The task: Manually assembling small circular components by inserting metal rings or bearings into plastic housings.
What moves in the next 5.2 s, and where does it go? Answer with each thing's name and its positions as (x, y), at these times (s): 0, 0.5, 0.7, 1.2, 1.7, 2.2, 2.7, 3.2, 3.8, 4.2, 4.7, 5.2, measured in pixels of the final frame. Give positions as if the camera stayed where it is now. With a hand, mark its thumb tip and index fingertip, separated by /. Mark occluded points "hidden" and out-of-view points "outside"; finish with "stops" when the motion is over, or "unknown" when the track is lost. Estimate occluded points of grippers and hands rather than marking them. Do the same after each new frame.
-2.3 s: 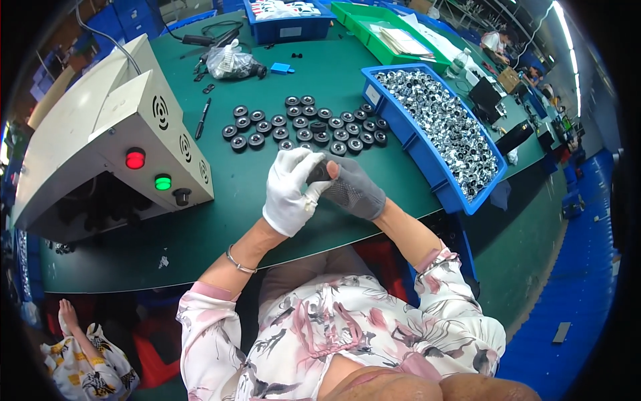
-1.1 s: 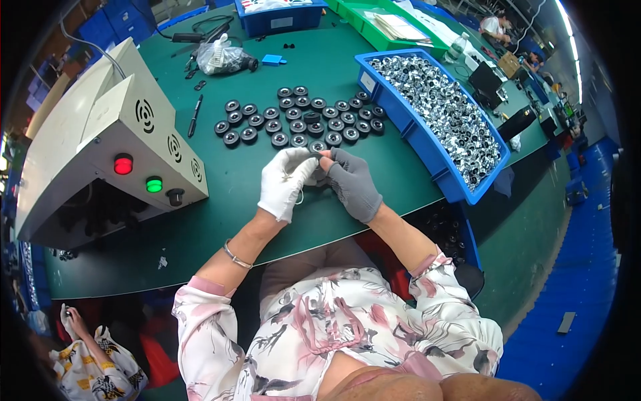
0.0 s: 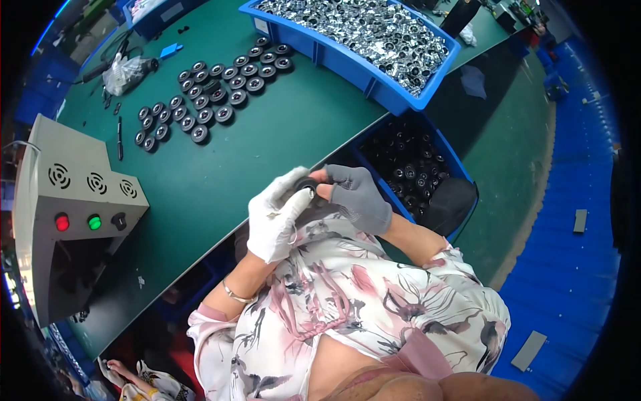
black wheel with metal hub: (198, 67) (198, 67) (213, 61) (201, 76) (207, 123) (213, 131) (215, 124) (216, 130) (209, 121) (218, 125) (337, 156) hidden
left hand: (307, 196)/(304, 174) (299, 219)/(300, 199) (260, 182)/(261, 167) (213, 126)/(189, 107) (216, 132)/(191, 110) (222, 136)/(199, 116) (202, 128)/(200, 116) (196, 128)/(212, 118) (189, 126)/(203, 120) (205, 130)/(207, 121) (190, 132)/(203, 120) (196, 131)/(207, 123)
right hand: (321, 189)/(307, 180) (362, 128)/(356, 110) (215, 70)/(215, 63) (183, 75)/(184, 77) (196, 114)/(186, 126) (204, 119)/(195, 133) (203, 138)/(192, 121) (211, 147)/(202, 121) (207, 113)/(196, 118) (211, 113)/(209, 122) (341, 146)/(338, 141) (218, 72)/(217, 65)

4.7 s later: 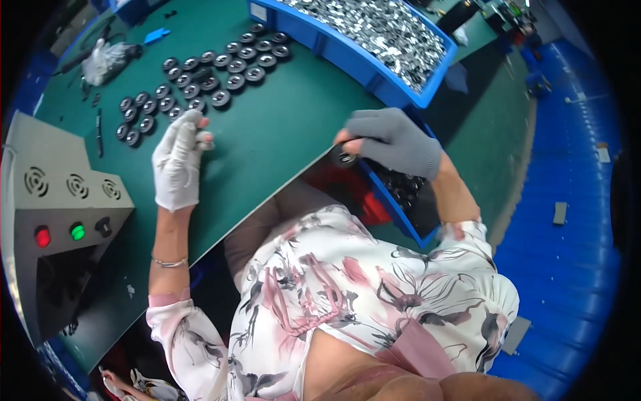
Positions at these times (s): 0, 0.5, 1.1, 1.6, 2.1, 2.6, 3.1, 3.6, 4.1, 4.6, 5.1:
black wheel with metal hub: (170, 64) (170, 64) (181, 114) (197, 125) (196, 124) (203, 118) (195, 116) (199, 112) (198, 116) stops
left hand: (189, 124)/(202, 111) (194, 123)/(205, 114) (196, 117)/(164, 101) (221, 124)/(197, 107) (224, 125)/(198, 108) (198, 120)/(198, 110) (191, 116)/(195, 108) (191, 116)/(194, 109) (192, 115)/(199, 111) (195, 118)/(202, 112) (219, 123)/(193, 95)
right hand: (352, 147)/(348, 140) (221, 60)/(219, 53) (181, 100)/(178, 111) (203, 110)/(190, 126) (202, 115)/(191, 128) (208, 107)/(206, 117) (206, 124)/(200, 111) (211, 101)/(201, 100) (207, 113)/(200, 111) (212, 108)/(202, 108) (208, 101)/(209, 112)

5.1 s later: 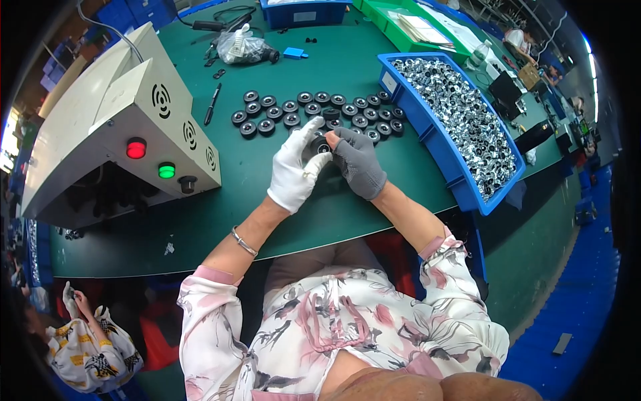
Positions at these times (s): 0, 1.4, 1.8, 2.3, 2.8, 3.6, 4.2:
black wheel with metal hub: (251, 97) (249, 101) (310, 117) (324, 150) (321, 152) (313, 140) (320, 147)
black wheel with metal hub: (268, 101) (268, 101) (268, 101) (268, 101) (268, 101) (321, 43) (307, 70)
left hand: (328, 156)/(317, 122) (328, 158)/(331, 146) (317, 140)/(296, 116) (334, 161)/(325, 135) (333, 161)/(319, 137) (316, 150)/(313, 132) (325, 157)/(326, 145)
right hand: (330, 134)/(325, 143) (250, 105)/(252, 99) (310, 105)/(299, 110) (335, 140)/(311, 139) (323, 160)/(314, 151) (318, 48)/(318, 40) (306, 76)/(305, 71)

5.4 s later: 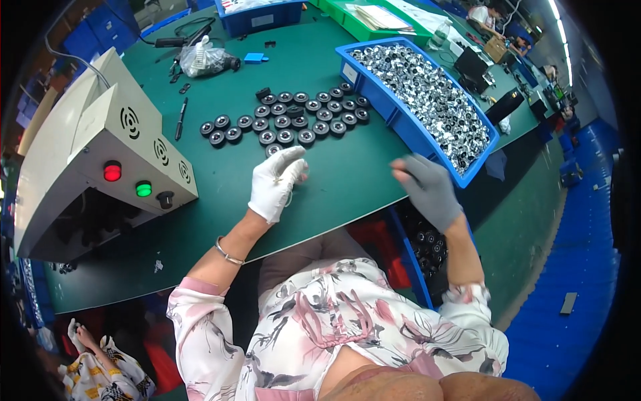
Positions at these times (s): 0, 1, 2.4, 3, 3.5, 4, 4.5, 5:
black wheel with metal hub: (263, 93) (296, 151) (298, 157) (295, 147) (296, 153) (292, 148) (296, 150) (310, 161)
left hand: (302, 164)/(302, 151) (297, 152)/(297, 136) (288, 150)/(305, 148) (280, 146)/(295, 144) (291, 153)/(295, 148) (280, 145)/(289, 144) (284, 147)/(298, 148) (301, 158)/(298, 148)
right hand: (398, 173)/(399, 166) (297, 168)/(286, 143) (296, 173)/(294, 147) (300, 157)/(289, 138) (304, 144)/(297, 145) (297, 152)/(288, 136) (304, 156)/(291, 141) (319, 154)/(314, 141)

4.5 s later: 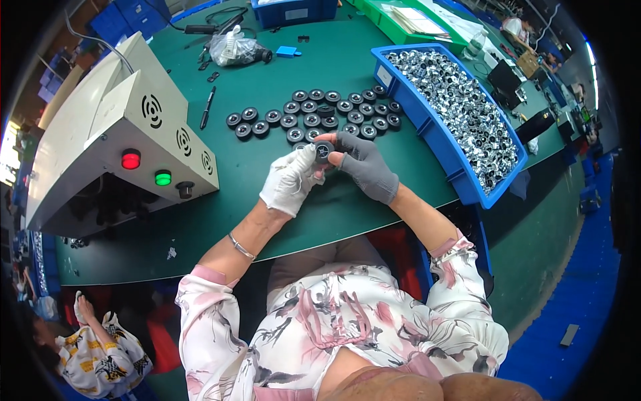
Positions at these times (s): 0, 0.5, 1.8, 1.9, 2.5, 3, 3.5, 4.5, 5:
black wheel with metal hub: (322, 151) (335, 164) (345, 176) (370, 189) hidden hidden hidden hidden hidden
black wheel with metal hub: (317, 95) (317, 95) (317, 95) (317, 95) (317, 95) (323, 104) (326, 156) (328, 160) (330, 154)
left hand: (310, 148)/(324, 150) (326, 159)/(325, 149) (333, 166)/(343, 160) (327, 163)/(337, 157) (325, 163)/(333, 157) (324, 155)/(307, 128) (336, 167)/(327, 142) (337, 168)/(330, 143) (322, 151)/(328, 140)
right hand: (330, 159)/(318, 141) (345, 158)/(341, 144) (361, 184)/(355, 176) (383, 200)/(377, 191) (357, 119)/(351, 105) (321, 106)/(312, 94) (339, 144)/(314, 150) (326, 169)/(318, 154) (324, 171)/(317, 140)

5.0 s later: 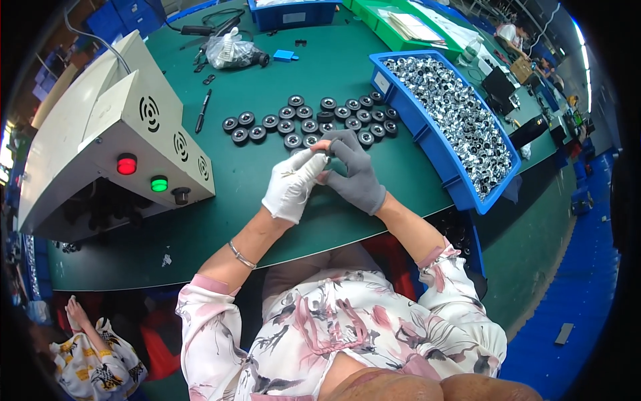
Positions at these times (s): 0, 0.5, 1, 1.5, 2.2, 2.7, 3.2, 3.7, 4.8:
black wheel with metal hub: (327, 160) (327, 160) (324, 161) (324, 154) (322, 159) (321, 158) (318, 159) (315, 164) (326, 170)
left hand: (320, 157)/(326, 146) (314, 155)/(329, 157) (307, 146)/(331, 154) (310, 152)/(321, 153) (320, 159)/(325, 158) (313, 155)/(322, 151) (309, 148)/(318, 152) (304, 145)/(321, 158) (322, 158)/(323, 148)
right hand: (321, 177)/(315, 146) (322, 171)/(325, 147) (318, 173)/(322, 148) (340, 143)/(314, 143) (332, 150)/(319, 151) (329, 150)/(317, 148) (328, 159)/(318, 149) (324, 169)/(318, 153) (334, 166)/(323, 157)

